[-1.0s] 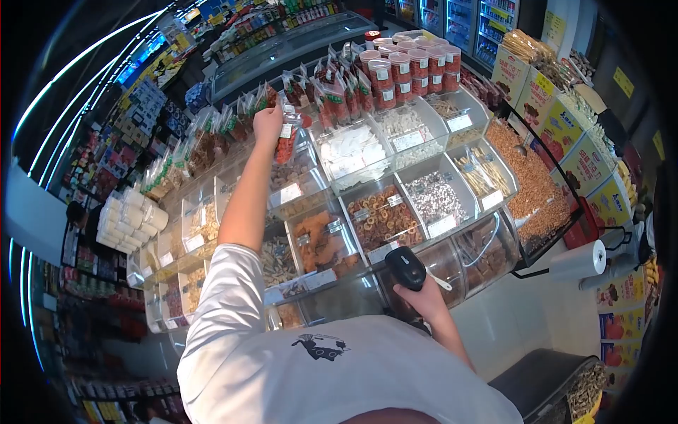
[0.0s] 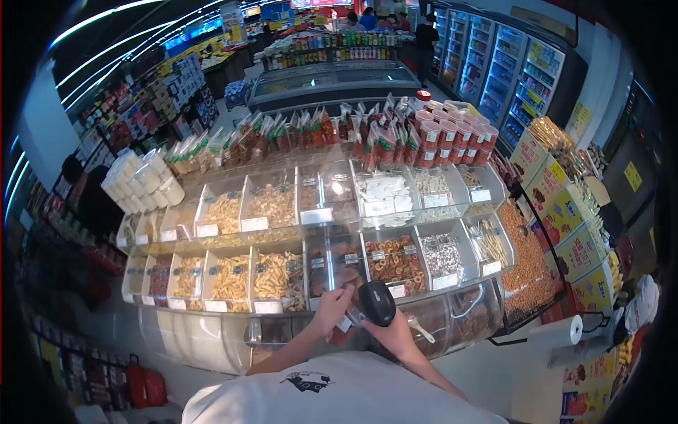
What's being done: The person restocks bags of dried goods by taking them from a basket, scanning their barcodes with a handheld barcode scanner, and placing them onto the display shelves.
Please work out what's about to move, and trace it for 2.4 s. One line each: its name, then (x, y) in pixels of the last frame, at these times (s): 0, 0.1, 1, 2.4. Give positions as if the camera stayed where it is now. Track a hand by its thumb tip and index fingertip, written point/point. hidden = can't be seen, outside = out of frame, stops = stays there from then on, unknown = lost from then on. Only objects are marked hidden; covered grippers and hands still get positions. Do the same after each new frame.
clear bag of red dried fruit: (344, 323) (340, 327) (311, 308) (350, 155)
black handheld barcode scanner: (376, 302) (367, 306) (342, 340) (413, 292)
left hand: (349, 288)/(348, 308) (344, 292)/(344, 310) (314, 323)/(314, 313) (359, 168)/(346, 159)
right hand: (363, 323)/(371, 310) (355, 328)/(362, 314) (338, 362)/(339, 344) (400, 307)/(404, 302)

